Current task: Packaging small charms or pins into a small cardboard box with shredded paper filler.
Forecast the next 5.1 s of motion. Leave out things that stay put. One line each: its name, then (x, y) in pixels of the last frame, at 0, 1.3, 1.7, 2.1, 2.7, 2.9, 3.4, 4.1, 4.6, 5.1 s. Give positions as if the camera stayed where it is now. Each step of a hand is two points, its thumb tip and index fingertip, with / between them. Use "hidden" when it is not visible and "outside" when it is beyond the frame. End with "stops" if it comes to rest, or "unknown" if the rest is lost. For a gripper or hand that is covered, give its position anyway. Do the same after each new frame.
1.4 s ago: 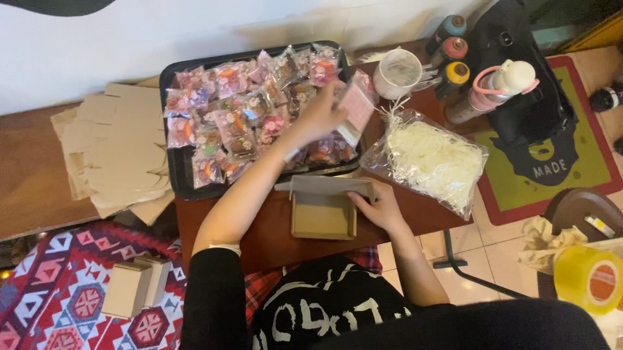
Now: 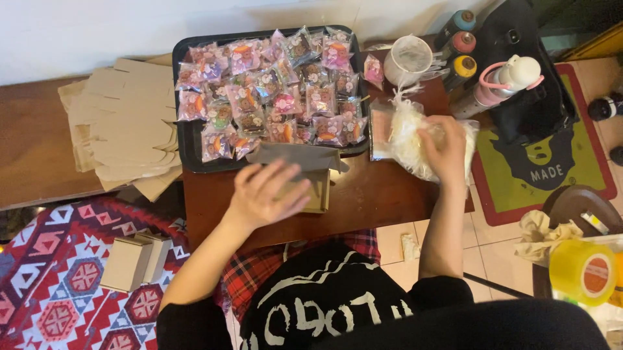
clear bag of shredded paper: (419, 141) (381, 150) (383, 150) (383, 147) (384, 151) stops
left hand: (312, 192)/(308, 177) (334, 114)/(337, 113) (339, 106)/(335, 102) (334, 123)/(336, 115) (326, 119)/(324, 114) (322, 116)/(321, 112) (320, 118)/(323, 110) (334, 132)/(343, 111) (321, 118)/(326, 113) (321, 118)/(327, 112)
right hand: (419, 132)/(428, 123) (373, 150)/(375, 142) (373, 152)/(374, 145) (370, 152)/(377, 137) (344, 139)/(352, 132) (343, 141)/(354, 136) (343, 149)/(358, 148) (338, 150)/(344, 128) (340, 152)/(349, 145) (337, 154)/(345, 145)

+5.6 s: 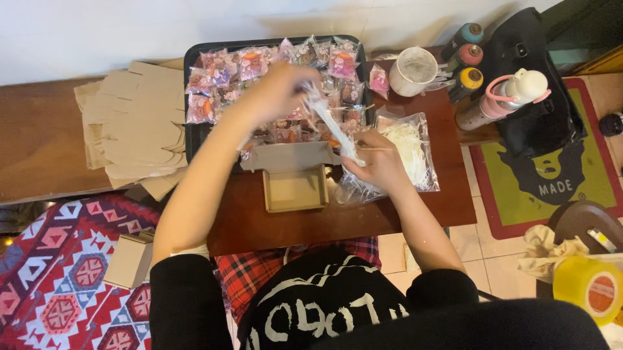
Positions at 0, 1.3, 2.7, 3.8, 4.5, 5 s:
clear bag of shredded paper: (392, 158) (390, 157) (377, 157) (379, 158) (380, 154) (377, 163)
tuft of white paper shreds: (323, 112) (316, 190) (307, 178) (277, 186) stops
left hand: (311, 99)/(318, 95) (293, 190)/(296, 186) (276, 190)/(289, 170) (346, 185)/(344, 154) stops
right hand: (345, 159)/(348, 150) (348, 157)/(352, 134) (342, 106)/(342, 104) (356, 94)/(354, 91) (374, 88)/(378, 62) (344, 114)/(341, 109)

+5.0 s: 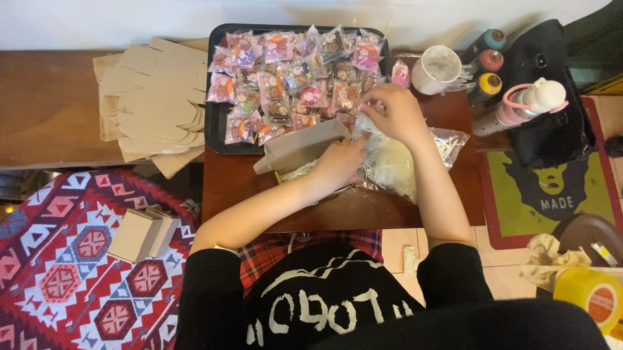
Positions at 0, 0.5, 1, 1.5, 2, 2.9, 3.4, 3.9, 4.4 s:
small open cardboard box: (306, 163) (306, 170) (305, 182) stops
clear bag of shredded paper: (392, 161) (389, 156) (390, 161) (389, 162) (388, 162) (379, 165) (378, 165) (380, 166) (383, 168)
tuft of white paper shreds: (297, 173) (308, 195) stops
left hand: (354, 182)/(359, 153) (368, 177)/(370, 143) (372, 122)/(368, 113) (369, 129)/(370, 121) (363, 121)/(361, 112) (350, 101)/(351, 93) (359, 121)/(360, 94) (359, 131)/(367, 115) (363, 136)/(367, 122)
right hand: (365, 110)/(362, 104) (376, 101)/(372, 93) (390, 121)/(396, 99) (395, 103)/(397, 102) (382, 112)/(382, 109) (367, 125)/(372, 107) (373, 116)/(375, 108) (394, 101)/(396, 93) (394, 100)/(394, 89)

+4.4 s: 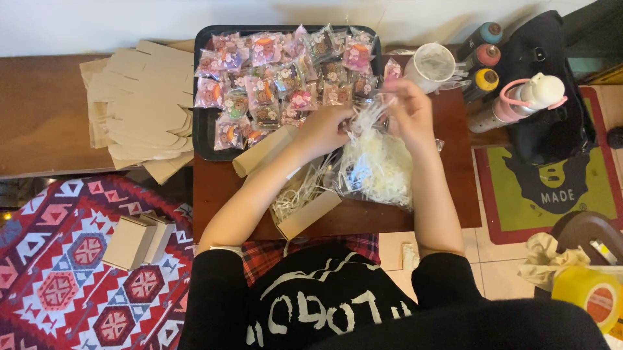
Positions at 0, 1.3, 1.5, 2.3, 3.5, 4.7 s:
tuft of white paper shreds: hidden (389, 110) (396, 103) (392, 108) (388, 104) (404, 109)
left hand: (356, 135)/(360, 121) (358, 140)/(361, 125) (349, 144)/(359, 128) (355, 114)/(358, 99) (365, 141)/(365, 100) (379, 125)/(379, 131)
right hand: (386, 98)/(386, 86) (385, 100)/(384, 96) (399, 93)/(397, 89) (378, 107)/(373, 102) (363, 116)/(359, 109) (394, 117)/(386, 124)

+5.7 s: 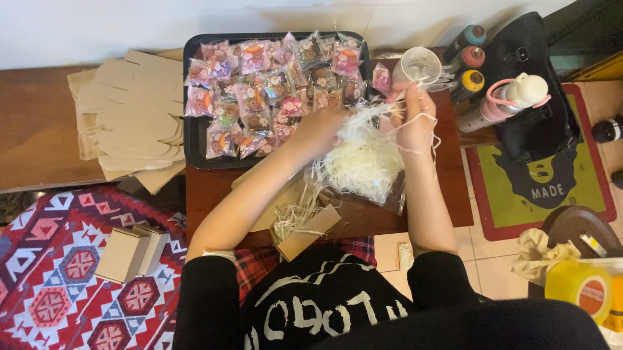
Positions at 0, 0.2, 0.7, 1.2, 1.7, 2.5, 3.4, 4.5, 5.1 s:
small open cardboard box: (292, 212) (292, 212) (292, 212) (292, 212) (292, 212) (254, 187) (259, 178) (265, 178) (267, 175)
tuft of white paper shreds: (295, 216) (295, 216) (295, 216) (295, 216) (295, 216) (295, 216) hidden (278, 194) (273, 185)
tuft of white paper shreds: (391, 109) (399, 109) (458, 111) (458, 114) (410, 122) (309, 151) hidden hidden hidden
left hand: (339, 140)/(348, 118) (340, 134)/(349, 123) (341, 144)/(346, 129) (345, 148)/(337, 90) (274, 173)/(252, 144) (254, 143)/(249, 134) (291, 201)/(299, 191) (268, 187)/(270, 183) (277, 186)/(272, 177)
right hand: (414, 85)/(396, 90) (438, 81)/(426, 94) (505, 90)/(486, 104) (507, 93)/(483, 110) (446, 96)/(427, 112) (323, 97)/(321, 121) (263, 193)/(263, 191) (274, 180)/(268, 170) (314, 172)/(311, 170)

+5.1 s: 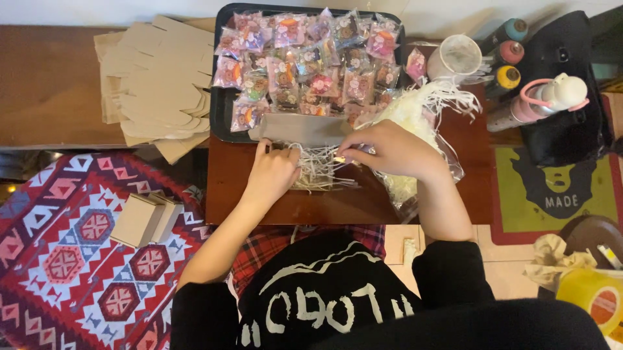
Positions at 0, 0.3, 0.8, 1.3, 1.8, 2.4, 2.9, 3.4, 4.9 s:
clear bag of shredded paper: (411, 144) (411, 144) (411, 144) (411, 144) (411, 144) (411, 144) (411, 144) (411, 144) (396, 153)
tuft of white paper shreds: (313, 167) (314, 171) (312, 169) (306, 167) (309, 168) (302, 174) (315, 162) (315, 165) (301, 171)
left hand: (297, 168)/(293, 158) (293, 165)/(298, 153) (319, 176)/(312, 154) (280, 163)/(283, 160) (281, 169)/(283, 169) (295, 175)/(293, 156) (301, 167)/(300, 160) (298, 173)/(299, 162) (333, 162)/(343, 152)
right hand: (344, 158)/(340, 155) (349, 134)/(340, 143) (354, 134)/(343, 159) (325, 163)/(319, 156) (334, 182)/(329, 170) (304, 171)/(299, 160) (336, 168)/(331, 162) (337, 185)/(345, 175) (419, 105)/(422, 94)

